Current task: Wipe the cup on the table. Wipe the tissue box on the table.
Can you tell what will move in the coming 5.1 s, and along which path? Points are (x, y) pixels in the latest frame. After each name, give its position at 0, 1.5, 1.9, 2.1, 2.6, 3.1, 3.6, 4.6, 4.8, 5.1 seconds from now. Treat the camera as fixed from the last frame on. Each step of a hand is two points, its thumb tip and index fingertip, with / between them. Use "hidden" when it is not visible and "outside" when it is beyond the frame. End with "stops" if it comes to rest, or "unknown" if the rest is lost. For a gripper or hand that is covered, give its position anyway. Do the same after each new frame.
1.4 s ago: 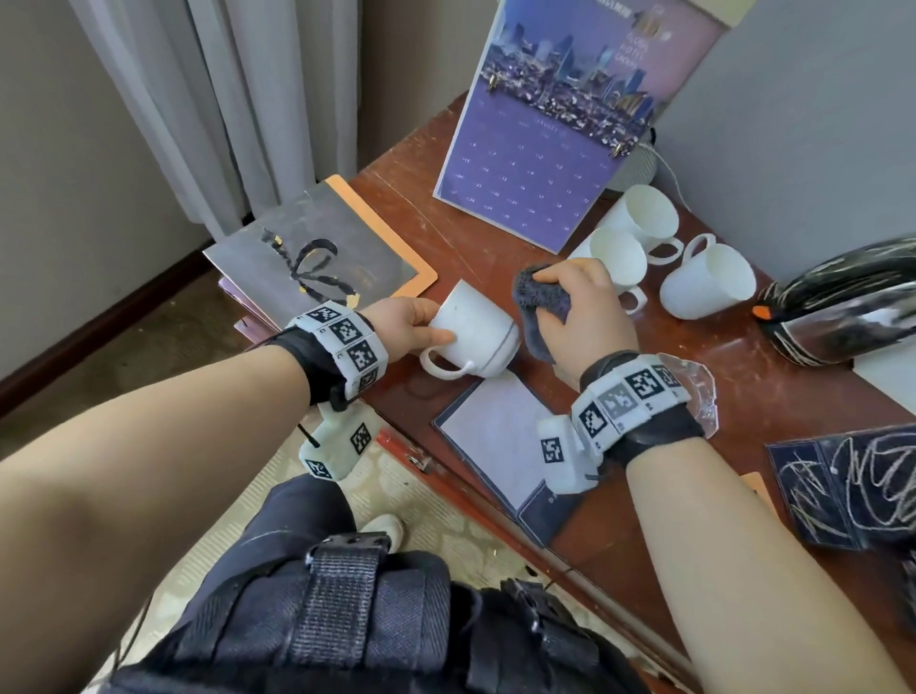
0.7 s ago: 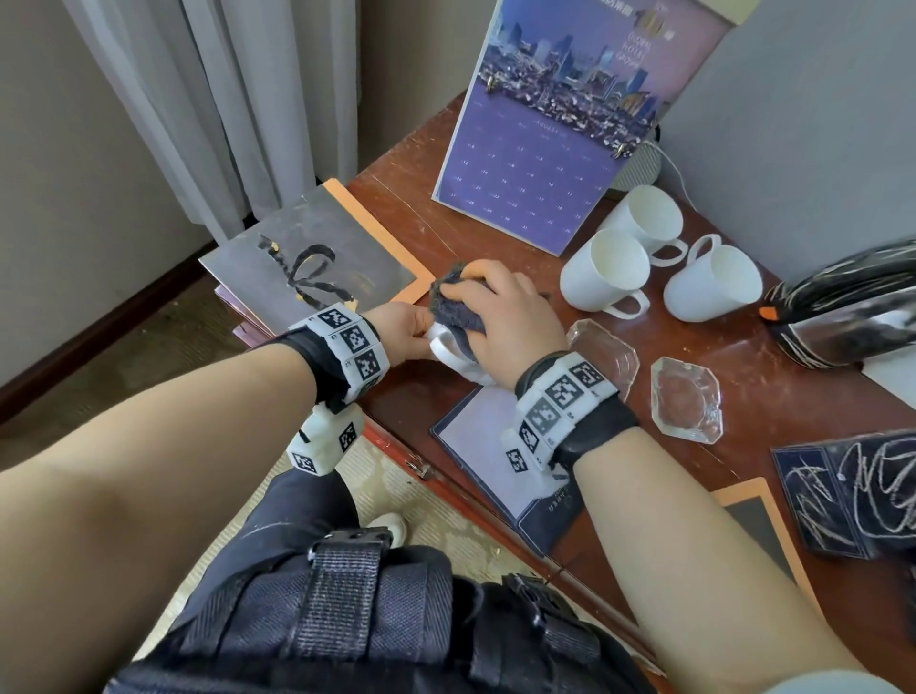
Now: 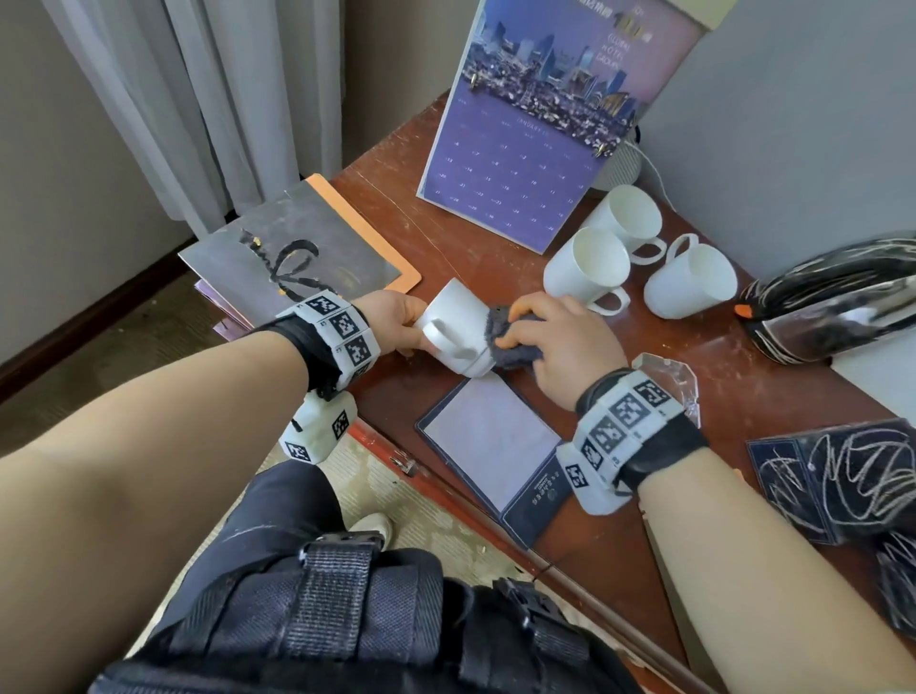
white ceramic mug: (459, 329) (424, 359) (457, 331) (471, 283) (470, 258) (491, 234) (510, 248) (511, 266) stops
gray cleaning cloth: (508, 339) (424, 316) (506, 318) (550, 307) (502, 246) (590, 344) (641, 472) outside outside outside
left hand: (440, 346)/(439, 340) (414, 354)/(402, 367) (436, 351)/(440, 349) (462, 286)/(474, 281) (466, 222)/(499, 237) (500, 239)/(482, 242) (511, 272)/(510, 267) (760, 571)/(782, 509) (822, 594)/(840, 537) outside
right hand: (541, 358)/(503, 349) (432, 321)/(398, 293) (509, 301)/(496, 292) (557, 274)/(548, 250) (500, 280)/(480, 245) (603, 341)/(585, 301) (656, 467)/(648, 419) outside outside outside

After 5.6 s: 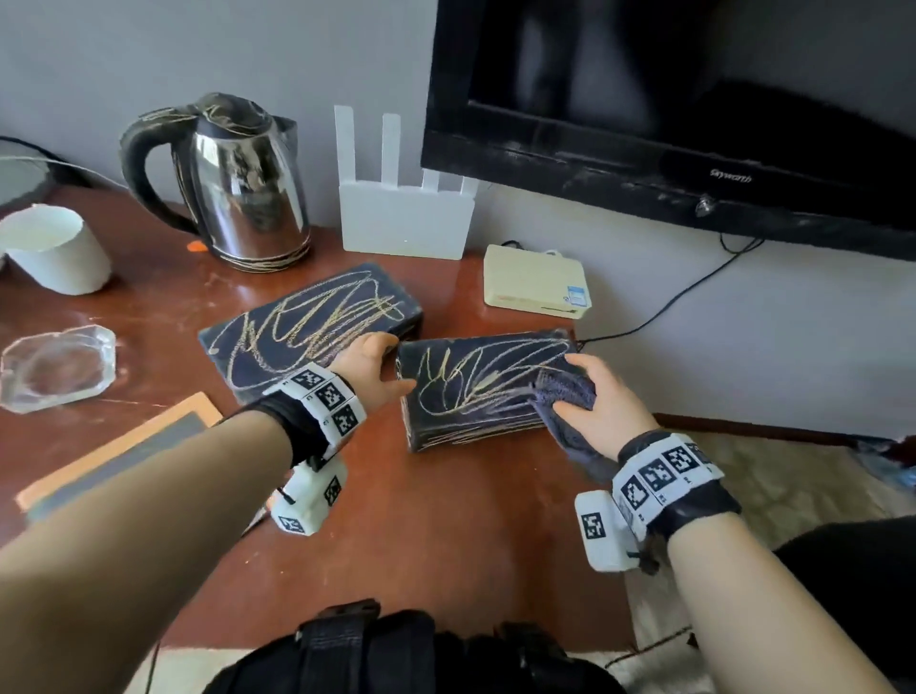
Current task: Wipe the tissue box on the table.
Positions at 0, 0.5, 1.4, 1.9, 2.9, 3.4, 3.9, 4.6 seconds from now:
gray cleaning cloth: (567, 408) (590, 415) (588, 502) (583, 487) (547, 405) (543, 406) (536, 406) (513, 460)
dark blue tissue box: (484, 386) (480, 395) (460, 466) stops
left hand: (412, 380)/(391, 335) (454, 379)/(412, 338) (487, 534)/(446, 443) stops
right hand: (558, 400)/(563, 356) (584, 408)/(578, 367) (589, 491)/(559, 490) (583, 478)/(549, 478) (543, 406)/(521, 392) (536, 392)/(521, 375) (533, 389)/(522, 391) (529, 469)/(493, 460)

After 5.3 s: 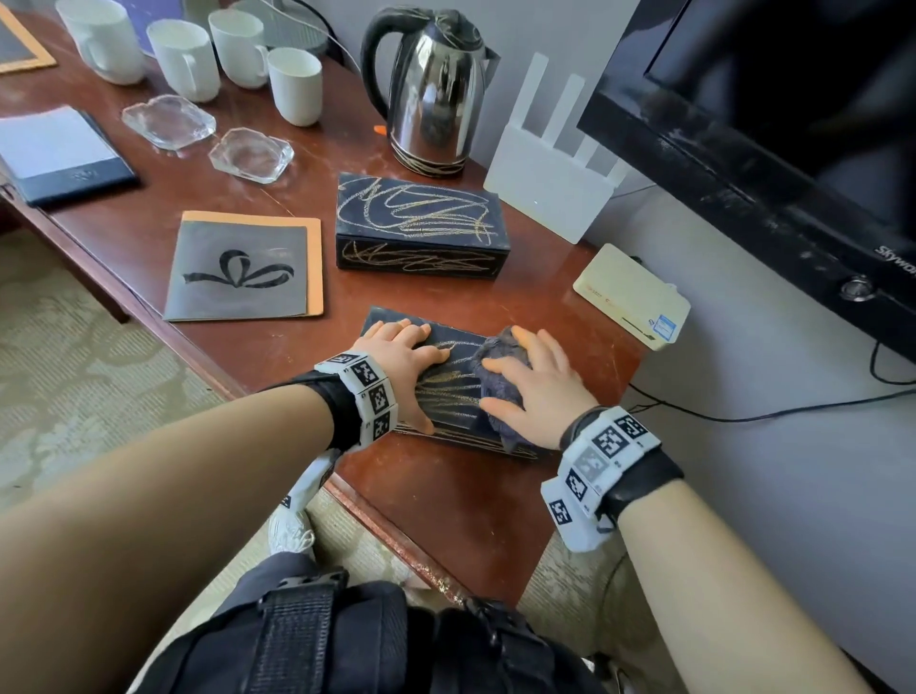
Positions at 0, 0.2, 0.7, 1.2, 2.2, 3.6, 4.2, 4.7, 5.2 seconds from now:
gray cleaning cloth: (501, 379) (497, 386) (506, 351) (475, 392) (447, 411) (487, 353) (469, 373) (496, 386) (454, 359)
dark blue tissue box: (461, 384) (457, 381) (465, 384) (461, 381) (467, 381) (447, 382) stops
left hand: (438, 425)/(452, 342) (437, 425)/(450, 342) (438, 424)/(451, 341) (437, 425)/(449, 342) (439, 428)/(443, 329) (384, 412)/(383, 314) (347, 416)/(387, 320) (346, 417)/(387, 322) (337, 417)/(387, 321)
right hand: (483, 394)/(482, 362) (494, 374)/(499, 315) (501, 366)/(522, 322) (485, 400)/(473, 394) (472, 418)/(446, 415) (470, 379)/(475, 351) (437, 395)/(450, 378) (467, 402)/(486, 392) (417, 381)/(440, 365)

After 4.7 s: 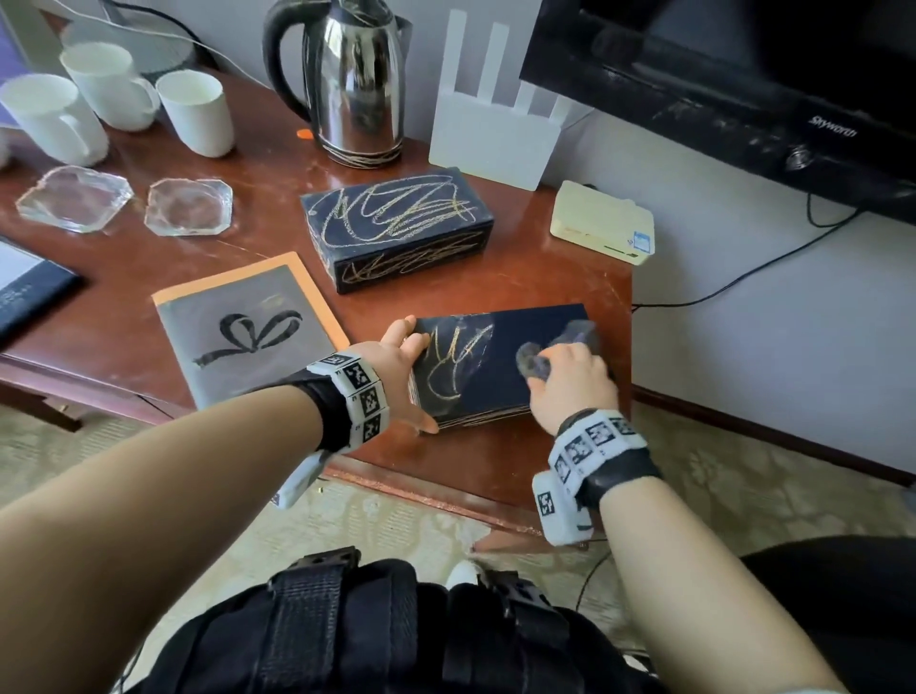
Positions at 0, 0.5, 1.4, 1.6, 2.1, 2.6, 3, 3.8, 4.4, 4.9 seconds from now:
gray cleaning cloth: (552, 352) (508, 343) (464, 378) (497, 321) (476, 316) (447, 360) (453, 350) (597, 362) (614, 363) (652, 390)
dark blue tissue box: (501, 365) (507, 363) (506, 359) (504, 361) (498, 360) (502, 356) (505, 357) (502, 363) (505, 344) (525, 372)
left hand: (437, 433)/(425, 331) (430, 436)/(426, 330) (429, 426)/(421, 308) (440, 423)/(428, 316) (434, 417)/(395, 330) (433, 419)/(398, 347) (430, 418)/(393, 354) (440, 380)/(401, 348) (437, 326)/(397, 296) (441, 362)/(407, 344)
right hand: (534, 376)/(542, 360) (484, 375)/(493, 352) (466, 372)/(466, 376) (489, 335)/(493, 320) (464, 328)/(478, 307) (467, 379)/(436, 370) (462, 380)/(434, 352) (600, 344)/(597, 327) (612, 336)/(604, 310) (643, 365)/(630, 335)

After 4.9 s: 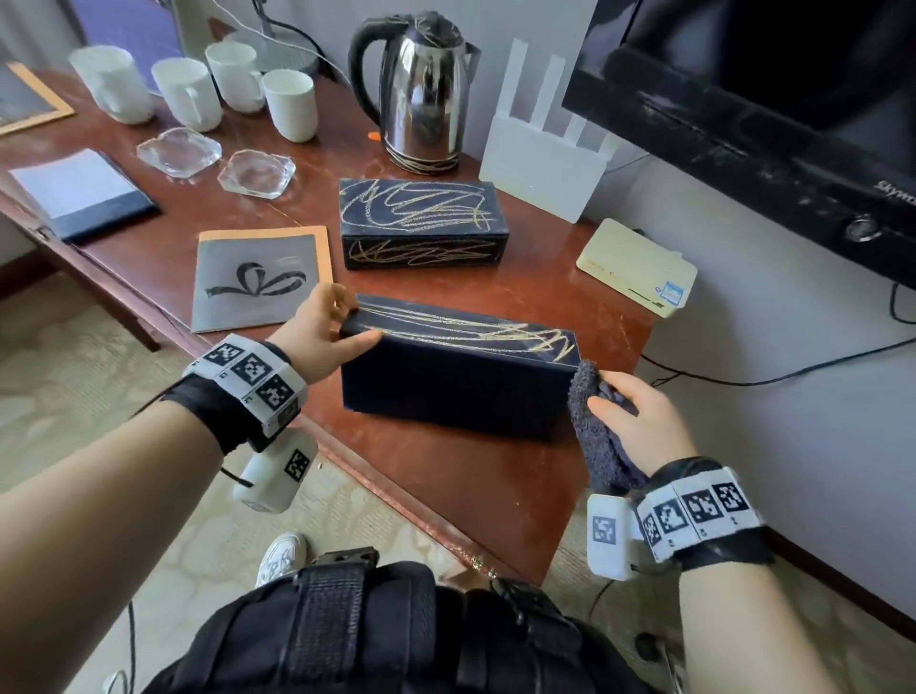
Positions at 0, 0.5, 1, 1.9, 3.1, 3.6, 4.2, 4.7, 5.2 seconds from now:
gray cleaning cloth: (597, 426) (567, 357) (567, 360) (544, 358) (512, 347) (519, 348) (526, 363) (522, 371) (540, 361)
dark blue tissue box: (461, 366) (463, 381) (461, 380) (467, 384) (462, 386) (466, 383) (462, 383) (441, 388) (430, 376)
left hand: (379, 331)/(354, 307) (394, 370)/(394, 314) (460, 377)/(485, 340) (461, 383)/(488, 349) (461, 382)/(488, 348) (461, 384)/(489, 348) (462, 386)/(487, 350) (396, 374)/(410, 308) (386, 375)/(416, 303)
right hand: (590, 395)/(591, 365) (579, 353)/(552, 328) (576, 378)/(553, 377) (554, 359)/(531, 360) (531, 340)/(513, 340) (528, 335)/(512, 322) (563, 376)/(516, 343) (520, 381)/(517, 346) (541, 363)/(540, 340)

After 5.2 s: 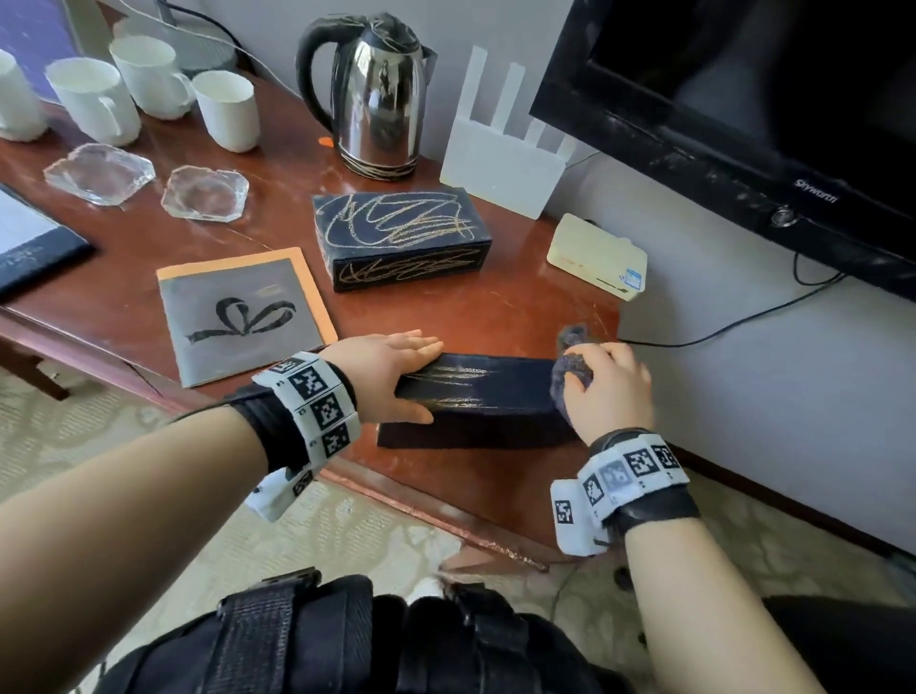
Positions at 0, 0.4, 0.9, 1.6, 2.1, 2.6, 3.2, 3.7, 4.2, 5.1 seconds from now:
gray cleaning cloth: (571, 368) (497, 351) (498, 372) (506, 376) (398, 382) (376, 378) (533, 351) (373, 362) (562, 374) (616, 383)
left hand: (440, 406)/(448, 328) (442, 403)/(452, 326) (442, 404)/(451, 327) (418, 419)/(423, 319) (401, 424)/(395, 348) (392, 415)/(385, 373) (397, 420)/(393, 347) (378, 413)/(375, 397) (398, 416)/(398, 345) (391, 441)/(392, 358)
right hand: (574, 371)/(566, 347) (505, 352)/(497, 331) (503, 381)/(494, 355) (510, 365)/(509, 344) (406, 413)/(394, 389) (379, 393)/(365, 375) (541, 356)/(542, 335) (379, 396)/(370, 372) (563, 378)/(566, 356) (627, 378)/(627, 357)

